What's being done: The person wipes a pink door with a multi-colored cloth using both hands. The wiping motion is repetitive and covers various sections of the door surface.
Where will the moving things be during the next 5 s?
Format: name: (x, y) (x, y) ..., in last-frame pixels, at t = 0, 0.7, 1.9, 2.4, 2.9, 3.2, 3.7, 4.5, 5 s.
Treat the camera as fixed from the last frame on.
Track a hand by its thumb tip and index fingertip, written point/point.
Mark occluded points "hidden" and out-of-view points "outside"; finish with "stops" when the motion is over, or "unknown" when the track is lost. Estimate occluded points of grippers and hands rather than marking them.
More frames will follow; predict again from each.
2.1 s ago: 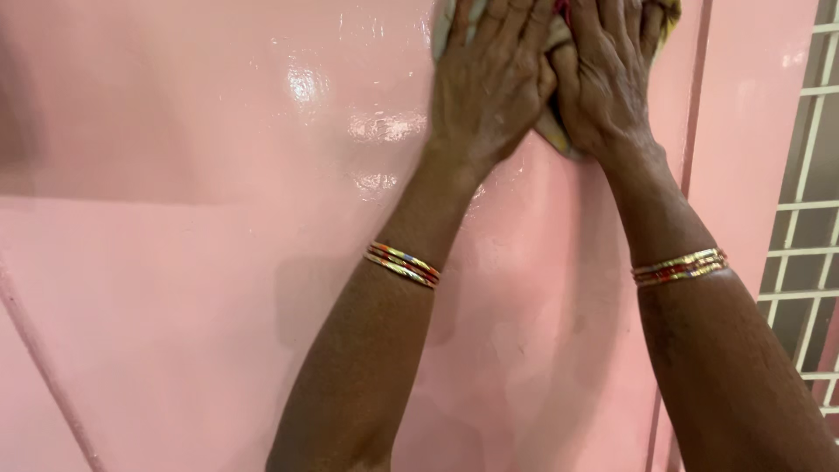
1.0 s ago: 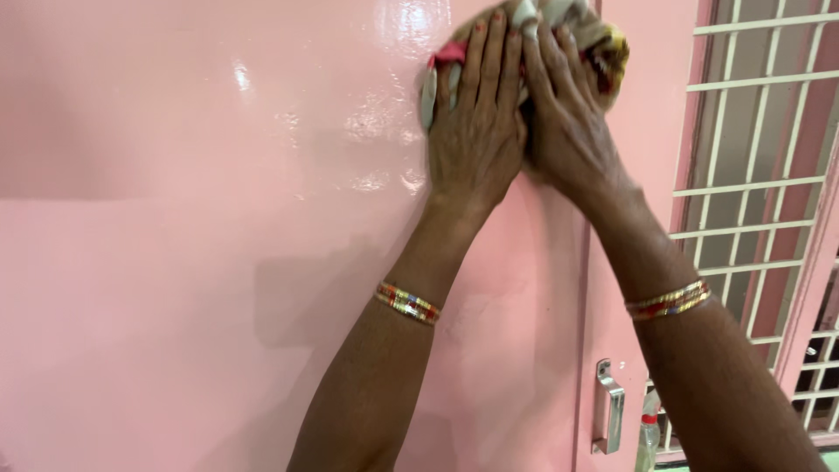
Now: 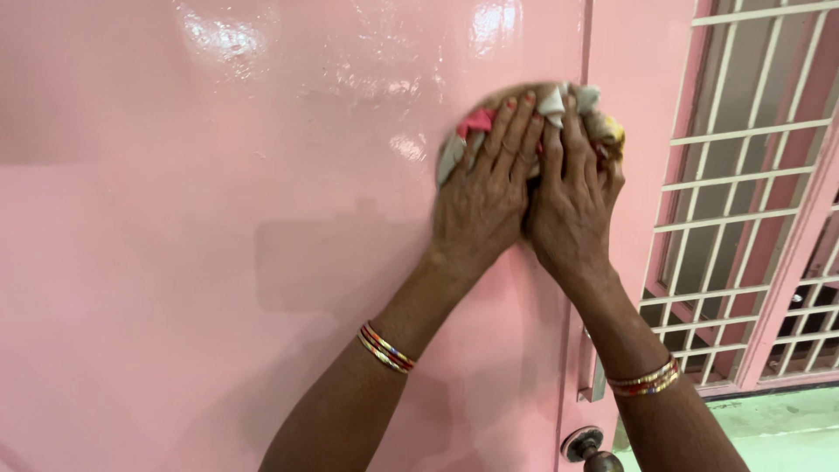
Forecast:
multi-colored cloth: (532, 142) (409, 216) (323, 247) (268, 73) (316, 206) (247, 282) (87, 131) (186, 300) outside
left hand: (527, 175)/(533, 113) (402, 242)/(393, 196) (315, 274)/(298, 226) (278, 101)/(244, 28) (312, 247)/(293, 191) (246, 312)/(219, 264) (116, 170)/(35, 109) (180, 335)/(153, 285) (14, 298)/outside
right hand: (549, 176)/(556, 119) (428, 240)/(411, 194) (341, 272)/(318, 219) (299, 105)/(251, 26) (323, 226)/(309, 174) (262, 303)/(235, 256) (113, 164)/(49, 98) (208, 319)/(183, 272) (20, 291)/outside

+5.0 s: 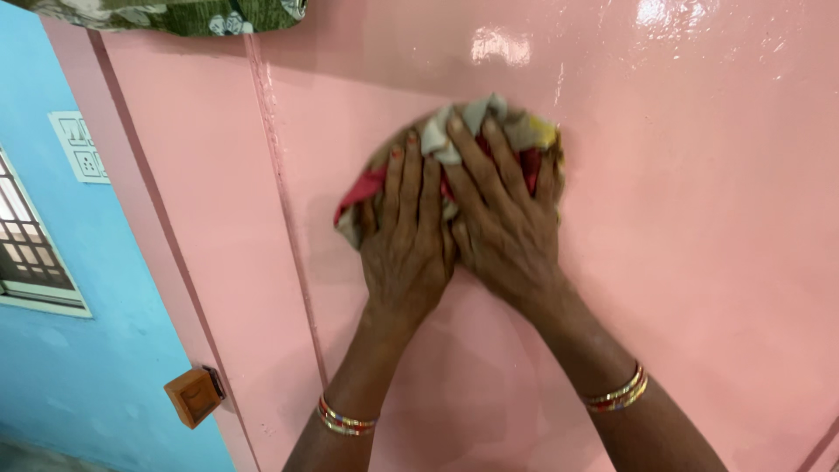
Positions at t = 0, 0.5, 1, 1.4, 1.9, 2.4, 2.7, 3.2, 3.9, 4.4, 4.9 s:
multi-colored cloth: (452, 177) (550, 71) (480, 276) (365, 262) (353, 82) (481, 227) (426, 318) (321, 258) (268, 163) (305, 327) (224, 145)
left hand: (453, 211)/(429, 157) (533, 115)/(527, 38) (458, 301)/(459, 251) (372, 286)/(347, 241) (361, 116)/(331, 48) (461, 252)/(454, 199) (418, 338)/(404, 298) (318, 287)/(283, 251) (261, 201)/(229, 149) (308, 346)/(281, 310) (228, 179)/(181, 125)
right hand: (459, 206)/(446, 159) (558, 117)/(551, 39) (484, 297)/(476, 254) (369, 286)/(348, 240) (359, 100)/(330, 33) (473, 242)/(469, 190) (420, 337)/(417, 295) (303, 285)/(277, 248) (258, 189)/(240, 149) (303, 346)/(284, 308) (230, 171)/(194, 117)

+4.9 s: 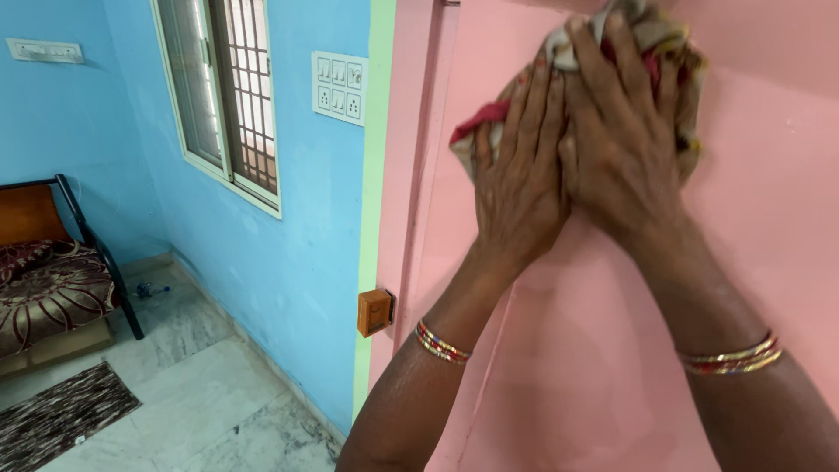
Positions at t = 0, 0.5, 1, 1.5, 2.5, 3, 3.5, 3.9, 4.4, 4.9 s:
multi-colored cloth: (579, 105) (482, 107) (483, 260) (510, 142) (510, 362) (562, 246) (522, 368) (560, 319) (758, 233) (643, 363)
left hand: (563, 138)/(550, 77) (459, 142)/(441, 93) (483, 285)/(450, 243) (492, 166)/(473, 122) (504, 384)/(487, 348) (541, 277)/(536, 241) (516, 387)/(504, 353) (539, 342)/(528, 305) (710, 267)/(708, 218) (620, 380)/(615, 344)
right hand: (570, 131)/(567, 72) (457, 128)/(448, 84) (468, 273)/(456, 234) (504, 166)/(494, 119) (503, 377)/(494, 343) (547, 267)/(543, 237) (516, 377)/(511, 349) (544, 331)/(537, 296) (730, 252)/(725, 212) (633, 375)/(635, 343)

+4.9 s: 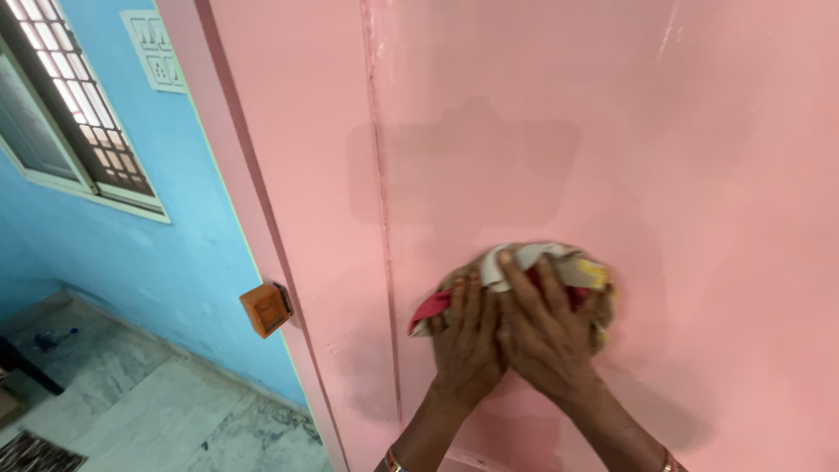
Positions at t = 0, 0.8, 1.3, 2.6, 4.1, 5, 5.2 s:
multi-colored cloth: (515, 299) (602, 98) (648, 262) outside outside outside outside
left hand: (500, 320)/(489, 286) (574, 146)/(545, 87) (613, 289)/(610, 246) outside (838, 288)/outside outside outside
right hand: (507, 315)/(503, 282) (578, 133)/(567, 71) (629, 275)/(630, 233) outside outside outside outside

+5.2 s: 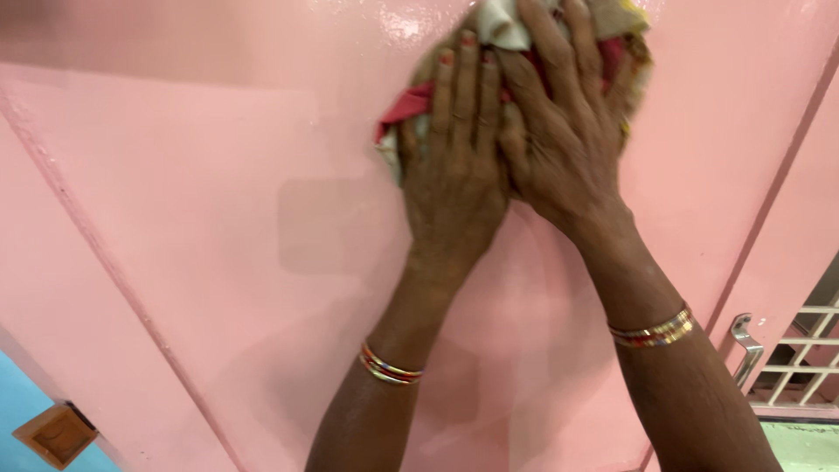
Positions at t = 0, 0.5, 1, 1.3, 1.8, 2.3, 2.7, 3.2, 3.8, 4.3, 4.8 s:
multi-colored cloth: (515, 87) (571, 284) (472, 201) (522, 88) (662, 158) (643, 309) (570, 222) (696, 103) (707, 249) (677, 335) (642, 406)
left hand: (482, 135)/(473, 73) (547, 310)/(560, 268) (460, 234)/(443, 192) (497, 131)/(479, 78) (626, 195)/(633, 141) (617, 331)/(633, 293) (546, 246)/(543, 203) (674, 123)/(686, 63) (685, 275)/(705, 236) (657, 359)/(679, 330) (623, 426)/(645, 402)
right hand: (512, 104)/(501, 50) (568, 293)/(576, 254) (471, 214)/(451, 177) (521, 90)/(524, 34) (664, 167)/(682, 111) (643, 316)/(660, 281) (574, 227)/(576, 185) (710, 103)/(725, 49) (719, 258)/(736, 217) (689, 343)/(704, 311) (652, 412)/(655, 391)

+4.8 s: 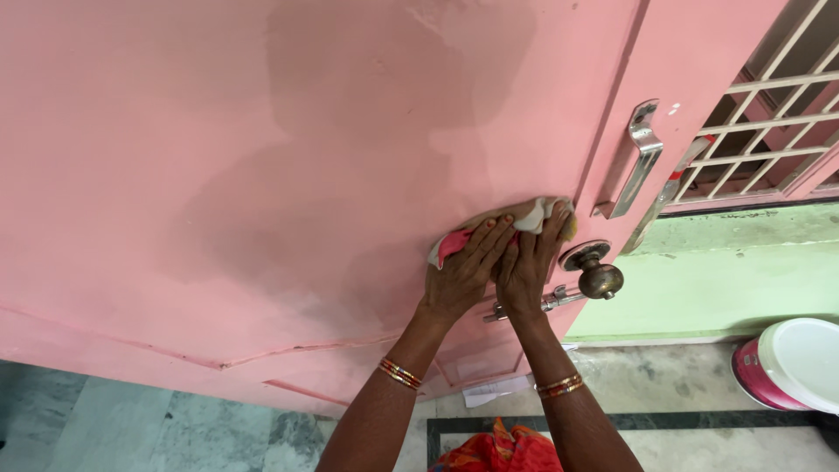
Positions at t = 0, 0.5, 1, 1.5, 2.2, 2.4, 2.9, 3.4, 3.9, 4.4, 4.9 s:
multi-colored cloth: (505, 233) (382, 228) (442, 164) (378, 245) (307, 107) (355, 151) (313, 250) (193, 200) (269, 142) (208, 278) (132, 264)
left hand: (485, 256)/(507, 229) (387, 248)/(377, 218) (428, 195)/(434, 156) (372, 268)/(371, 241) (312, 151)/(297, 99) (345, 188)/(342, 148) (298, 269)/(299, 247) (199, 244)/(172, 216) (224, 309)/(200, 282) (177, 343)/(143, 321) (114, 347)/(59, 323)
right hand: (512, 239)/(523, 215) (390, 240)/(397, 206) (450, 172)/(449, 145) (386, 255)/(386, 232) (312, 123)/(305, 74) (369, 165)/(378, 137) (315, 272)/(330, 239) (168, 239)/(183, 179) (245, 171)/(285, 106) (194, 289)/(204, 262) (121, 281)/(116, 240)

